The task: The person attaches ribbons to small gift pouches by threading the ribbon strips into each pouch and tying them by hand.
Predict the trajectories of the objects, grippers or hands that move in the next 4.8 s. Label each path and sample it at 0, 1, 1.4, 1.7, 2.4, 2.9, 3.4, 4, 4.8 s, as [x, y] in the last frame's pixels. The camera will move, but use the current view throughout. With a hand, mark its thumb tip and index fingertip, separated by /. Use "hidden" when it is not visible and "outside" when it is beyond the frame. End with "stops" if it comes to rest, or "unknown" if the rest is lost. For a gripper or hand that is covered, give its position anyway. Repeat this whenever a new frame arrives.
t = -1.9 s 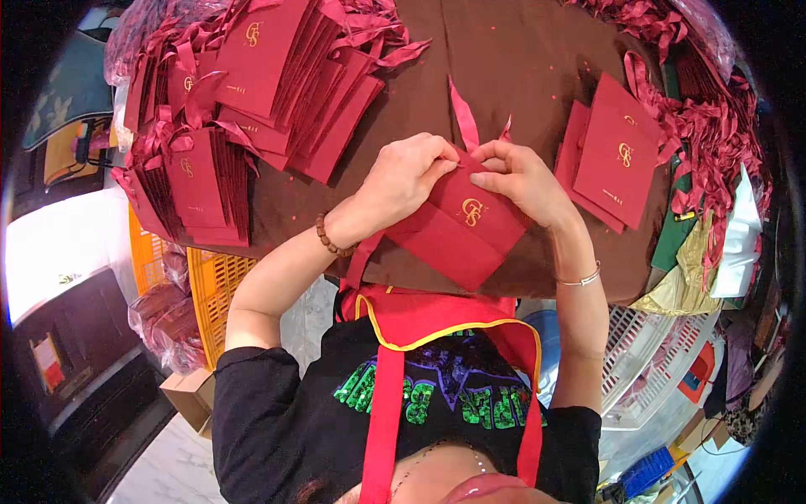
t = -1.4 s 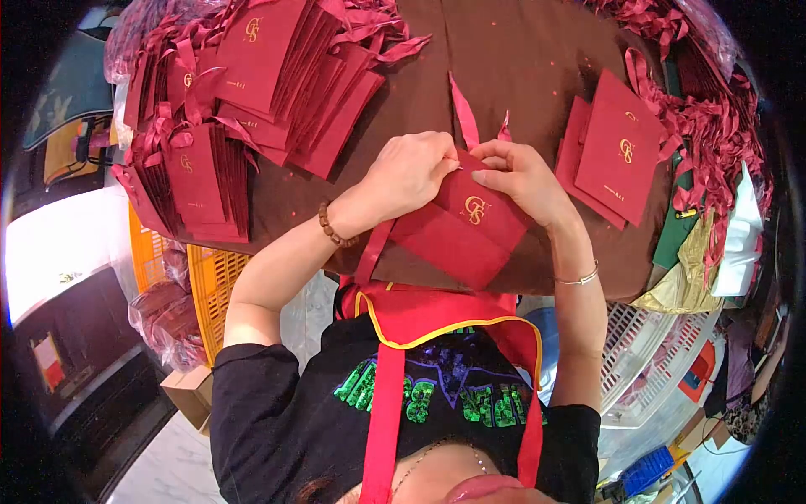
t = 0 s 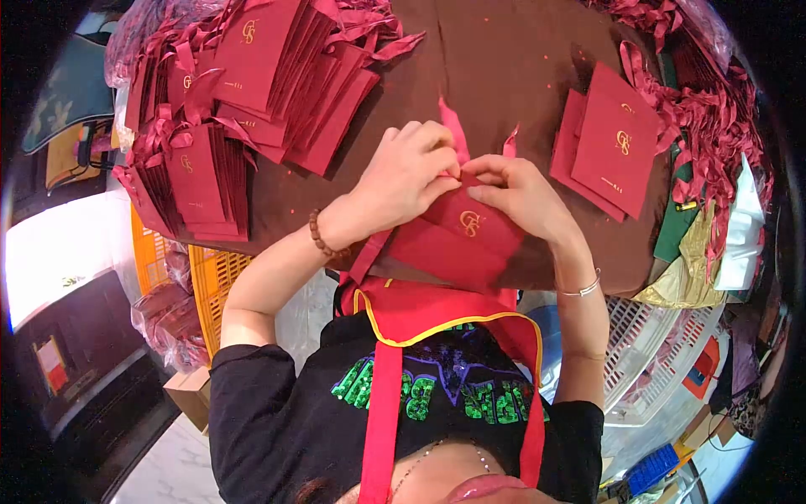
red paper gift pouch with gold logo: [458, 234] [434, 270] [437, 273] [448, 256] [456, 218] [445, 228] [431, 254] [449, 263] [466, 275]
red satin ribbon: [370, 255] [398, 247] [418, 256] [441, 239] [381, 191] [374, 154] [446, 182] [460, 206] [390, 219]
left hand: [451, 183]/[450, 172] [434, 225]/[439, 226] [445, 235]/[440, 228] [441, 155]/[440, 130] [312, 274]/[326, 187] [311, 151]/[317, 82] [436, 191]/[441, 176] [463, 217]/[463, 212] [448, 264]/[445, 262]
right hand: [475, 190]/[463, 168] [455, 253]/[454, 241] [454, 254]/[456, 239] [465, 228]/[467, 214] [475, 171]/[481, 152] [477, 222]/[495, 185] [471, 246]/[474, 219] [497, 256]/[496, 244] [484, 259]/[480, 249]

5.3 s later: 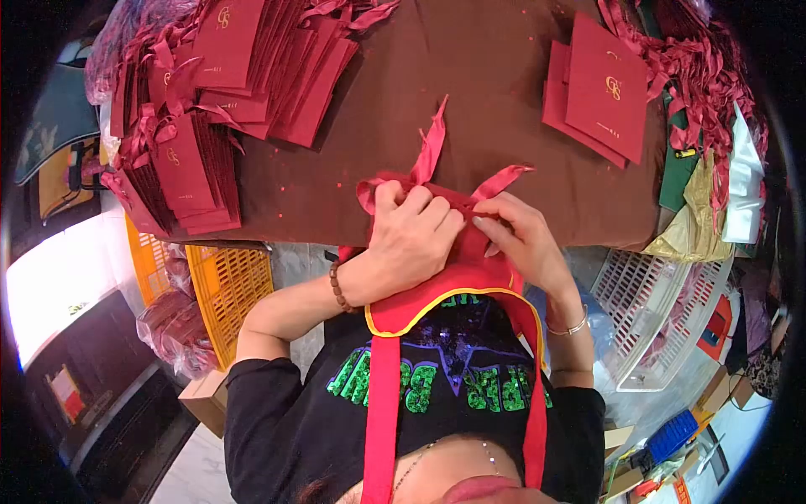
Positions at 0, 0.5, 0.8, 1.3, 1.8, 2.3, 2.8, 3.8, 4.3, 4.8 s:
red paper gift pouch with gold logo: [463, 237] [420, 248] [419, 254] [419, 250] [421, 234] [421, 238] [414, 238] [373, 140] [236, 29] [219, 37]
red satin ribbon: [371, 190] [433, 230] [421, 238] [442, 235] [406, 259] [400, 256] [423, 149] [424, 64] outside outside
left hand: [451, 230]/[445, 228] [446, 199]/[441, 197] [444, 222]/[434, 223] [463, 190]/[455, 187] [420, 148]/[411, 129] [435, 177]/[450, 133] [454, 125]/[443, 124] [308, 195]/[289, 98] [262, 19]/outside [580, 103]/[566, 71]
right hand: [480, 222]/[474, 213] [473, 232]/[470, 218] [470, 233]/[469, 218] [471, 237]/[475, 230] [464, 234]/[469, 222] [461, 236]/[469, 221] [449, 248]/[458, 209] [504, 155]/[513, 108] [554, 170]/[557, 160] [622, 145]/[646, 135]

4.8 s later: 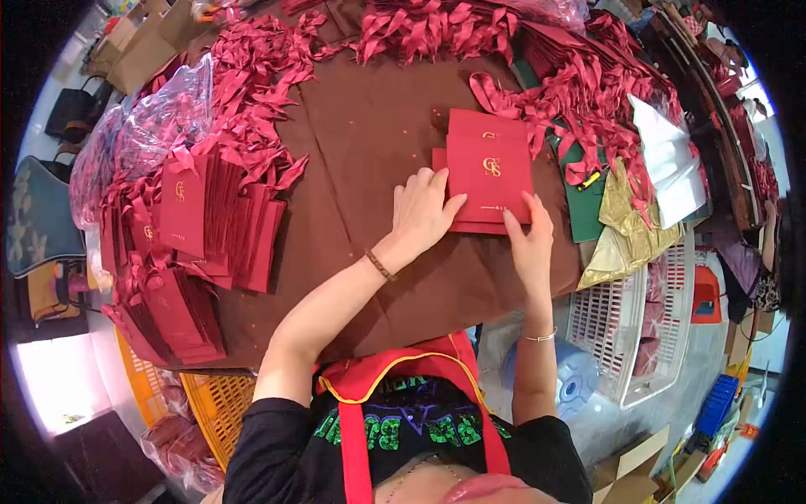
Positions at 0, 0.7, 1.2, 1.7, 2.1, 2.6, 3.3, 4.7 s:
red paper gift pouch with gold logo: [489, 179] [399, 247] [392, 249] [391, 267] [393, 274] [398, 270] [382, 291] [373, 298]
red satin ribbon: hidden hidden [330, 90] [292, 166] [295, 163] [297, 182] [299, 181] [267, 302]
left hand: [461, 199]/[444, 175] [325, 141]/[326, 134] [326, 95]/[324, 96] [327, 222]/[325, 208] [343, 209]/[340, 198] [341, 242]/[345, 231] [316, 248]/[319, 237] [344, 260]/[342, 254]
right hand: [509, 215]/[532, 193] [425, 272]/[436, 240] [394, 229]/[392, 202] [386, 244]/[386, 213] [390, 248]/[399, 228] [398, 234]/[404, 221] [379, 255]/[371, 236] [369, 257]/[360, 248]

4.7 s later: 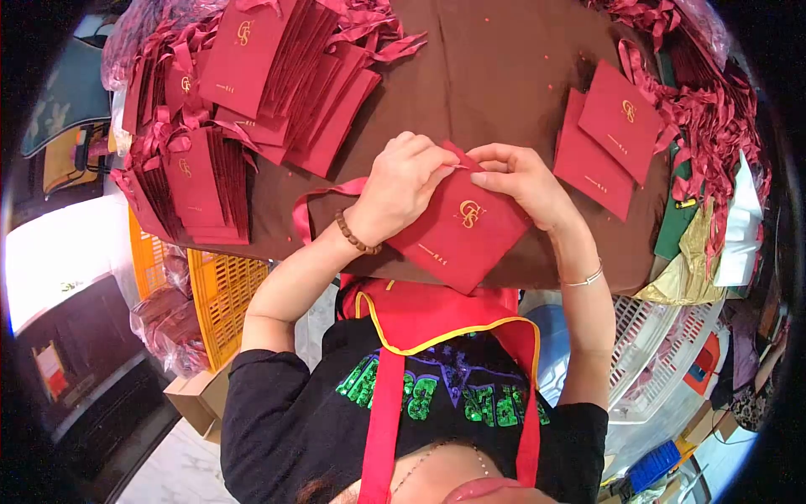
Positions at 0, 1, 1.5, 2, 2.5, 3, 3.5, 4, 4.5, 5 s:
red paper gift pouch with gold logo: [458, 224] [463, 246] [449, 282] [429, 294] [424, 300] [418, 297] [437, 288] [455, 284] [428, 282] [424, 279]
red satin ribbon: [327, 193] [334, 194] [418, 247] [411, 272] [388, 270] [391, 268] [418, 262] [388, 259] [391, 258] [374, 239]
left hand: [447, 169]/[447, 162] [457, 195]/[452, 192] [439, 220]/[434, 216] [428, 245]/[432, 246] [423, 267]/[426, 262] [444, 232]/[440, 231] [419, 274]/[424, 248] [338, 277]/[356, 246] [367, 250]/[393, 249] [377, 198]/[386, 158]
right hand: [476, 177]/[464, 161] [474, 199]/[463, 175] [458, 250]/[459, 238] [443, 268]/[445, 255] [442, 276]/[445, 265] [443, 283]/[443, 269] [459, 258]/[466, 234] [499, 280]/[502, 264] [465, 263]/[465, 247] [466, 266]/[468, 245]

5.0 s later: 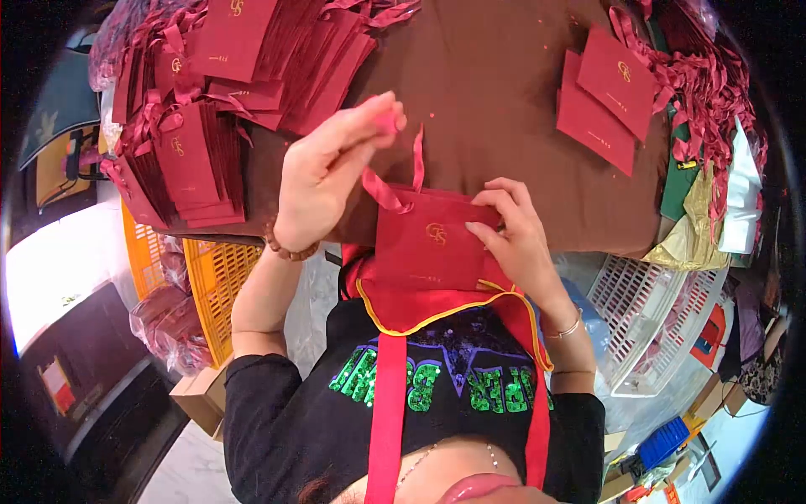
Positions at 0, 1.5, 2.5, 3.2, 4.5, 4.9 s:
red paper gift pouch with gold logo: [432, 241] [460, 250] [454, 252] [425, 269] [411, 255] [426, 231]
red satin ribbon: [380, 189] [388, 171] [380, 196] [432, 259] [400, 278] [450, 153]
left hand: [381, 146]/[390, 104] [456, 215]/[456, 212] [462, 237]/[463, 227] [455, 210]/[469, 192] [466, 214]/[456, 219] [450, 95]/[458, 87]
right hand: [475, 224]/[476, 202] [486, 218]/[474, 217] [483, 233]/[484, 220] [462, 245]/[476, 229] [451, 246]/[455, 235] [472, 229]/[488, 206]

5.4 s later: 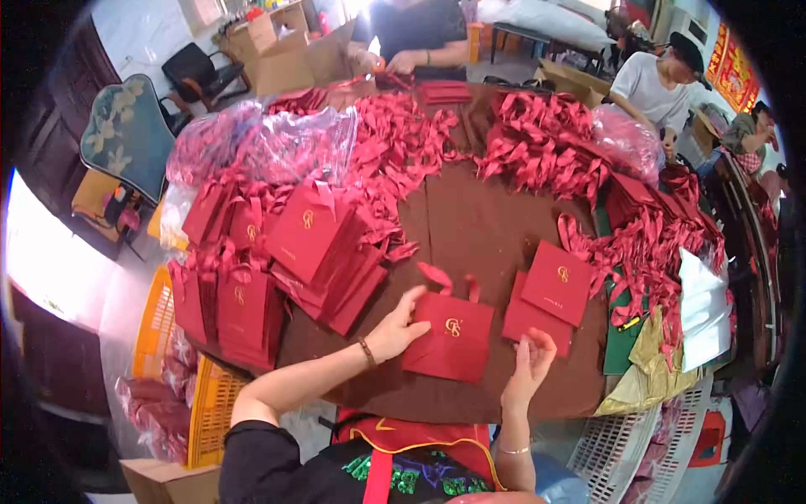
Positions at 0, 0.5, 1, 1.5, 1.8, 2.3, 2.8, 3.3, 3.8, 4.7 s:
red paper gift pouch with gold logo: [450, 336] [448, 334] [444, 337] [444, 347] [444, 356] [431, 371] [429, 378] [429, 382] [429, 399] [420, 414]
red satin ribbon: [438, 277] [450, 272] [450, 272] [461, 283] [465, 291] [467, 308] [465, 321] [468, 323] [461, 336] [438, 354]
red satin ribbon: hidden hidden [417, 196] [276, 235] [316, 354] [332, 360] [334, 361] [337, 363] [351, 364] [388, 409]
left hand: [428, 321]/[424, 288] [428, 198]/[429, 183] [454, 223]/[455, 220] [262, 229]/[282, 214] [409, 329]/[411, 325] [419, 336]/[418, 331] [422, 341]/[422, 336] [427, 344]/[425, 345] [424, 366]/[429, 359] [415, 392]/[414, 379]
right hand: [516, 342]/[524, 333] [460, 346]/[462, 342] [432, 324]/[443, 296] [441, 332]/[449, 303] [449, 331]/[451, 308] [444, 341]/[440, 328] [438, 348]/[432, 336] [439, 351]/[433, 340] [439, 372]/[439, 362] [428, 390]/[427, 382]

